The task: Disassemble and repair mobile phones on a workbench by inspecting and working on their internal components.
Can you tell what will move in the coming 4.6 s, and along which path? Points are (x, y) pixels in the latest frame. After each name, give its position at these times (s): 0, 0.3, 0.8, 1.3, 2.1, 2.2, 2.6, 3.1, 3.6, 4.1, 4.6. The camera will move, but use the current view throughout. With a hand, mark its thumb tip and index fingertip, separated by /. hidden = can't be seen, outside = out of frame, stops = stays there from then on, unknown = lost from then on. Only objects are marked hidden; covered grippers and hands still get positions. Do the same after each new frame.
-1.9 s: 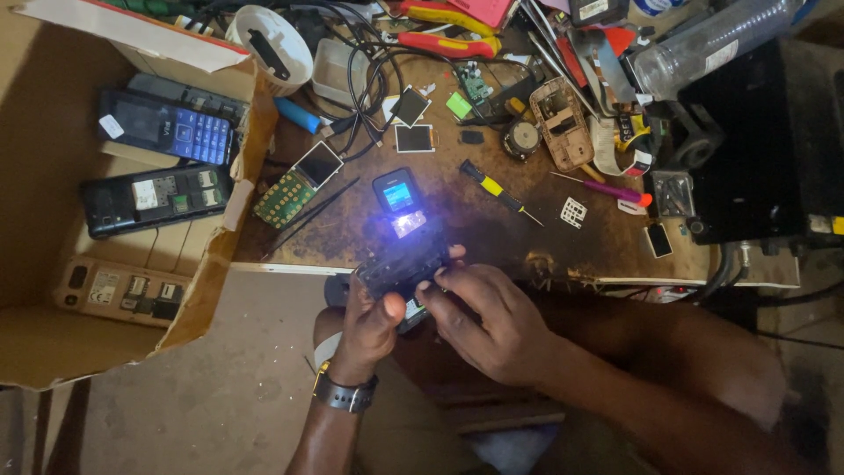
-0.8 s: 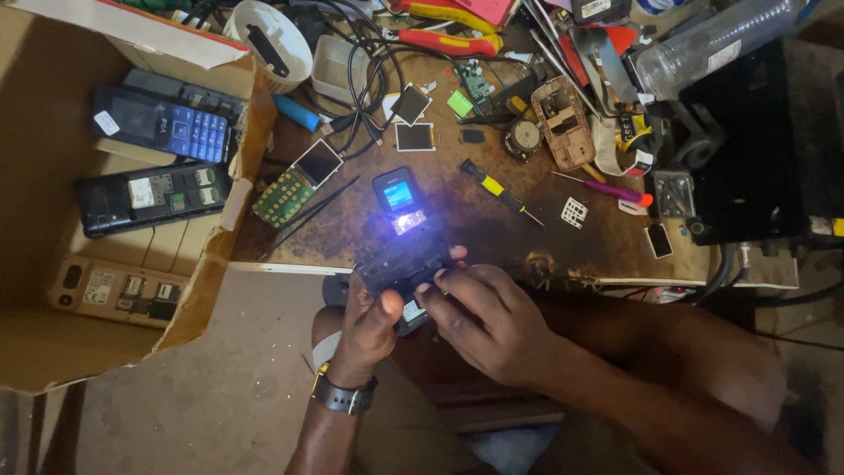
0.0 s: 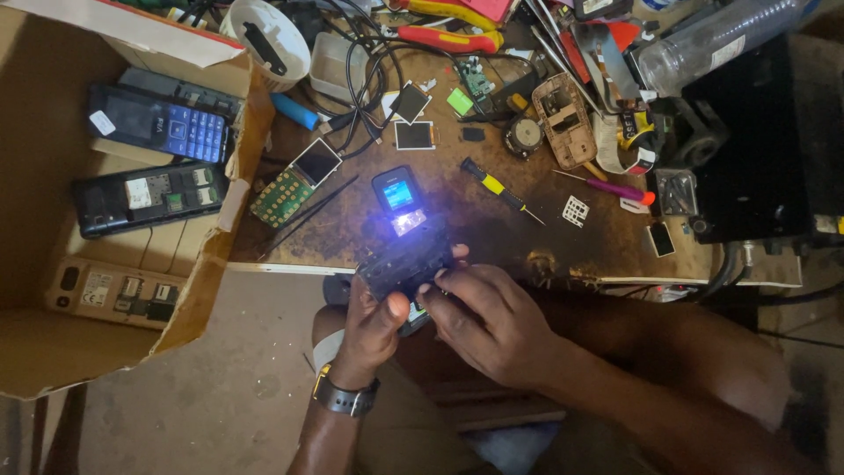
black smartphone without back cover: (409, 274) (409, 273) (410, 269) (410, 264) (418, 260) (414, 260) (422, 263) (443, 272) (454, 279) (481, 290) (485, 293)
black and green phone battery: hidden hidden (428, 283) hidden hidden hidden (440, 278) (459, 280) (466, 285) (490, 293) (497, 295)
left hand: (402, 294)/(430, 253) (404, 290)/(427, 252) (433, 287)/(442, 253) (444, 282)/(448, 248) (441, 276)/(452, 268) (435, 273)/(448, 270) (439, 267)/(456, 253) (449, 282)/(472, 263) (427, 260)/(470, 253) (459, 276)/(492, 275) (462, 286)/(495, 261)
right hand: (437, 312)/(424, 294) (439, 309)/(424, 292) (437, 308)/(426, 287) (433, 302)/(436, 282) (437, 299)/(435, 274) (439, 296)/(438, 275) (440, 306)/(444, 270) (447, 318)/(462, 269) (459, 317)/(473, 271) (485, 324)/(505, 282) (492, 327)/(506, 281)

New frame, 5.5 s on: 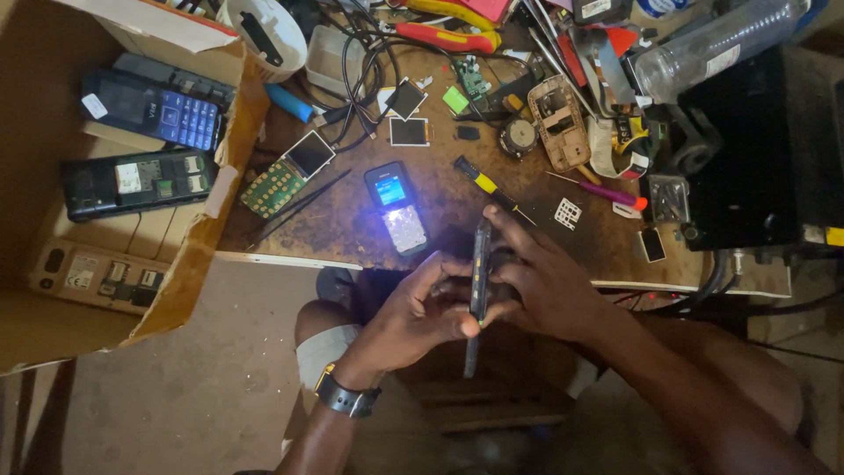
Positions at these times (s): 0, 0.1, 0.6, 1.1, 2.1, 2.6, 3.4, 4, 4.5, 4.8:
black smartphone without back cover: (479, 293) (478, 293) (479, 293) (478, 294) (477, 295) (466, 293) (447, 283) (432, 272) stops
black and green phone battery: hidden hidden hidden hidden hidden (475, 292) (461, 286) (446, 294) stops
left hand: (477, 327)/(478, 277) (482, 330)/(480, 276) (486, 327)/(478, 273) (488, 329)/(478, 269) (483, 330)/(473, 271) (454, 317)/(465, 270) (409, 296)/(454, 244) (389, 290)/(442, 246) stops
right hand: (480, 325)/(496, 274) (479, 324)/(494, 274) (477, 326)/(491, 276) (476, 324)/(488, 275) (475, 322)/(488, 271) (470, 324)/(483, 264) (459, 329)/(474, 263) (446, 328)/(458, 271) stops

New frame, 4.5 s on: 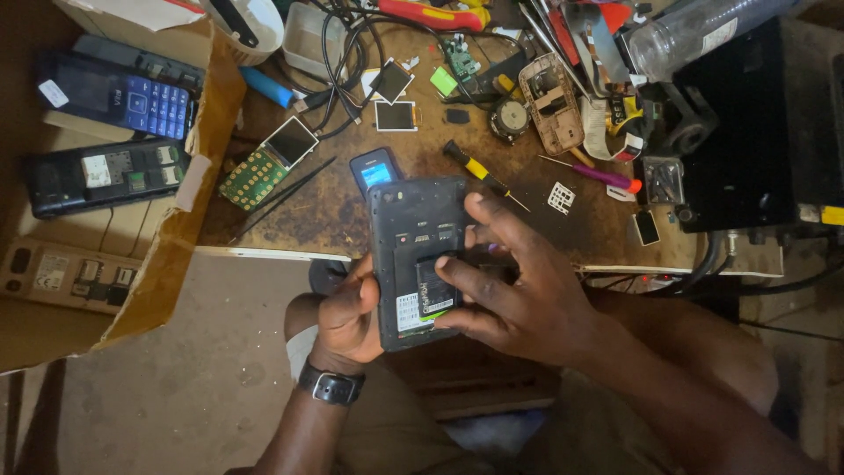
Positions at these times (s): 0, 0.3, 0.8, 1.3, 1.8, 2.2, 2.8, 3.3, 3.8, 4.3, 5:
black smartphone without back cover: (419, 263) (419, 262) (422, 263) (421, 262) (422, 264) (422, 264) (427, 259) (445, 261) (439, 255) (436, 262) (439, 262)
black and green phone battery: (437, 286) (437, 286) (438, 284) (440, 283) (441, 286) (440, 286) (446, 275) (459, 273) (455, 269) (447, 279) (451, 267)
left hand: (372, 287)/(424, 235) (373, 288)/(425, 236) (372, 311)/(431, 218) (372, 287)/(433, 219) (378, 290)/(426, 235) (377, 287)/(430, 233) (390, 269)/(434, 213) (420, 255)/(443, 225) (414, 250)/(439, 227) (434, 263)/(439, 220) (450, 269)/(443, 219)
right hand: (436, 323)/(446, 265) (437, 325)/(447, 265) (438, 317)/(448, 259) (439, 324)/(451, 260) (439, 327)/(455, 264) (437, 328)/(455, 264) (447, 312)/(461, 253) (458, 315)/(468, 251) (456, 306)/(463, 247) (446, 309)/(456, 257) (447, 300)/(459, 246)

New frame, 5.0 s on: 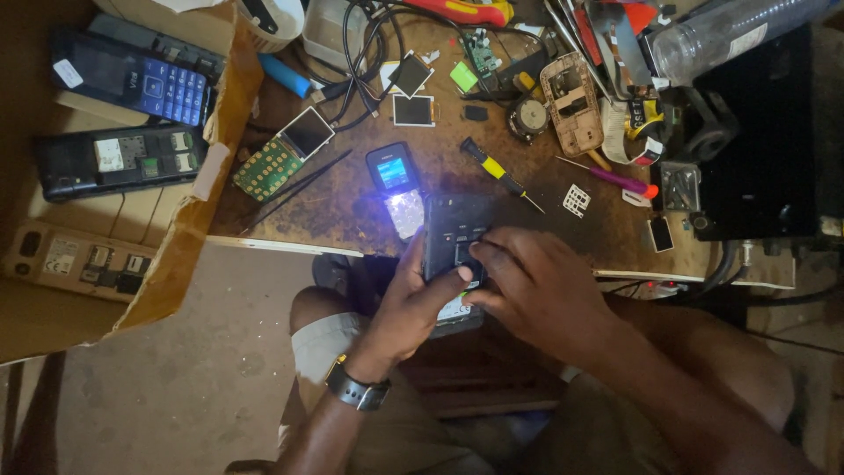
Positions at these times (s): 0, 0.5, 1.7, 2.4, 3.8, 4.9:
black smartphone without back cover: (456, 263) (442, 253) (441, 265) (439, 263) (451, 263) (462, 275)
black and green phone battery: (468, 268) (458, 265) (453, 282) (451, 280) (466, 273) (475, 281)
left hand: (469, 270)/(462, 219) (464, 274)/(450, 230) (480, 284)/(477, 253) (475, 284)/(477, 251) (472, 266)/(479, 250) (420, 251)/(464, 256)
right hand: (463, 301)/(477, 247) (460, 294)/(473, 271) (465, 292)/(470, 278) (464, 294)/(469, 271) (456, 303)/(468, 250) (466, 314)/(487, 263)

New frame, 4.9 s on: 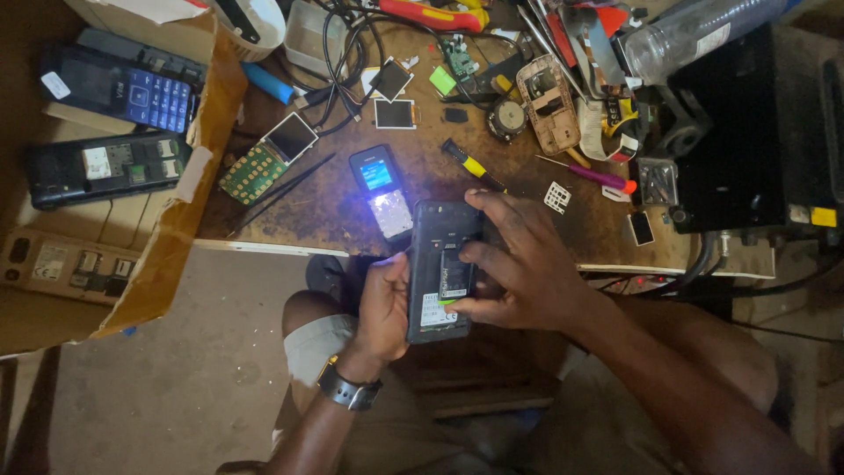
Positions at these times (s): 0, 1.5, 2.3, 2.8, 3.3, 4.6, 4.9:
black smartphone without back cover: (443, 270) (451, 288) (452, 291) (453, 294) (446, 275) (429, 266) (430, 269)
black and green phone battery: (455, 276) (465, 289) (464, 290) (463, 292) (458, 275) (450, 133) (450, 133)
left hand: (402, 249)/(445, 253) (430, 287)/(457, 245) (443, 311)/(451, 241) (441, 330)/(452, 242) (436, 294)/(446, 230) (379, 255)/(456, 235) (369, 248)/(461, 237)
right hand: (447, 308)/(465, 257) (456, 325)/(471, 260) (455, 325)/(468, 260) (456, 330)/(466, 263) (450, 315)/(463, 253) (459, 191)/(458, 148) (471, 203)/(452, 171)

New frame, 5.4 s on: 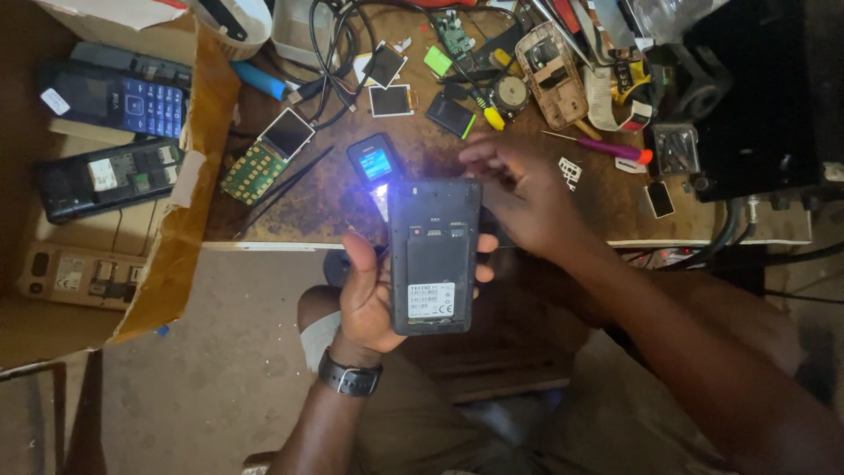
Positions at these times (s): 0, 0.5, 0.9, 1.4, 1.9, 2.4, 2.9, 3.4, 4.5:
black smartphone without back cover: (433, 257) (443, 258) (447, 282) (445, 277) (449, 282) (442, 277) (448, 276) (457, 281) (464, 281)
left hand: (344, 239)/(459, 220) (402, 243)/(470, 219) (444, 260)/(475, 252) (438, 250)/(473, 256) (440, 246)/(484, 260) (427, 247)/(480, 259) (457, 249)/(482, 249) (448, 244)/(485, 248) (450, 250)/(490, 256)
right hand: (476, 174)/(462, 152) (492, 163)/(483, 154) (603, 116)/(590, 111) (700, 120)/(682, 117) (562, 181)/(556, 195) (539, 178)/(543, 212) (539, 184)/(546, 215) (536, 184)/(543, 216) (547, 186)/(543, 208)

